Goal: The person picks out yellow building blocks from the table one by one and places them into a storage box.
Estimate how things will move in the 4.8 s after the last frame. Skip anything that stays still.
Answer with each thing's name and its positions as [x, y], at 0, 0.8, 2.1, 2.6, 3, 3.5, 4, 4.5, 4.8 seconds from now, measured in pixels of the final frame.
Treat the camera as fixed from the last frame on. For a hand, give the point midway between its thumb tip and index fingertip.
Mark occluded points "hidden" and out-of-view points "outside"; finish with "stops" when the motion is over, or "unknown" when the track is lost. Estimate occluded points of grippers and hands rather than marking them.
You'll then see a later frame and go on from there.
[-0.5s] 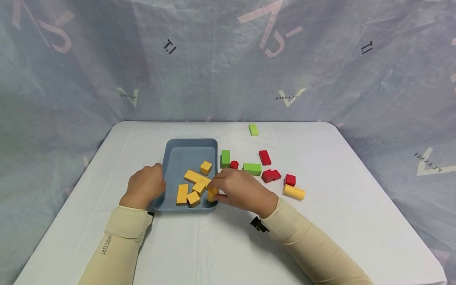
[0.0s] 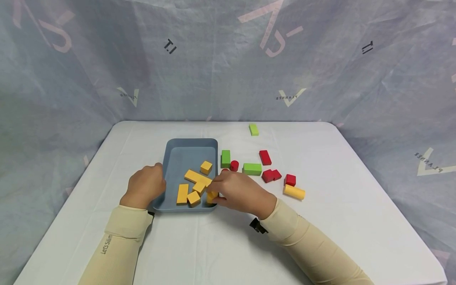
right hand: [211, 199] [212, 197] [217, 189] [221, 185] [219, 185] [226, 186] [238, 187] [246, 188] [252, 188]

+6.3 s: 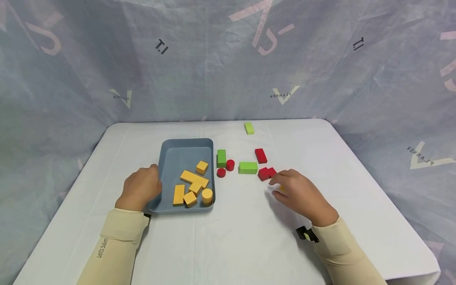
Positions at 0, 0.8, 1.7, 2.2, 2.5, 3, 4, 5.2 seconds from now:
yellow cylinder block: [284, 188] [291, 191] [292, 191] [293, 194] [292, 194] [284, 196] [260, 188] [234, 173]
right hand: [274, 190] [285, 195] [288, 194] [287, 195] [286, 197] [282, 198] [262, 190] [239, 174]

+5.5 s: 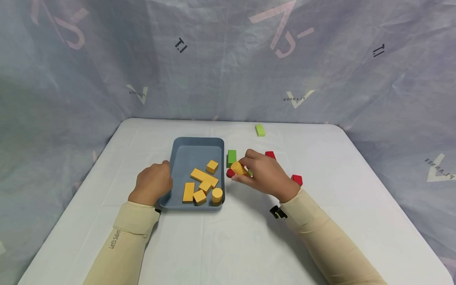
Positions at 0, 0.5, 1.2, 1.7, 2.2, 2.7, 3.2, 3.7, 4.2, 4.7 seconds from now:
yellow cylinder block: [239, 169] [235, 167] [218, 166] [212, 159] stops
right hand: [237, 176] [231, 175] [221, 169] [216, 161] [216, 158] [216, 158] [215, 160] [216, 162] [216, 161] [232, 159]

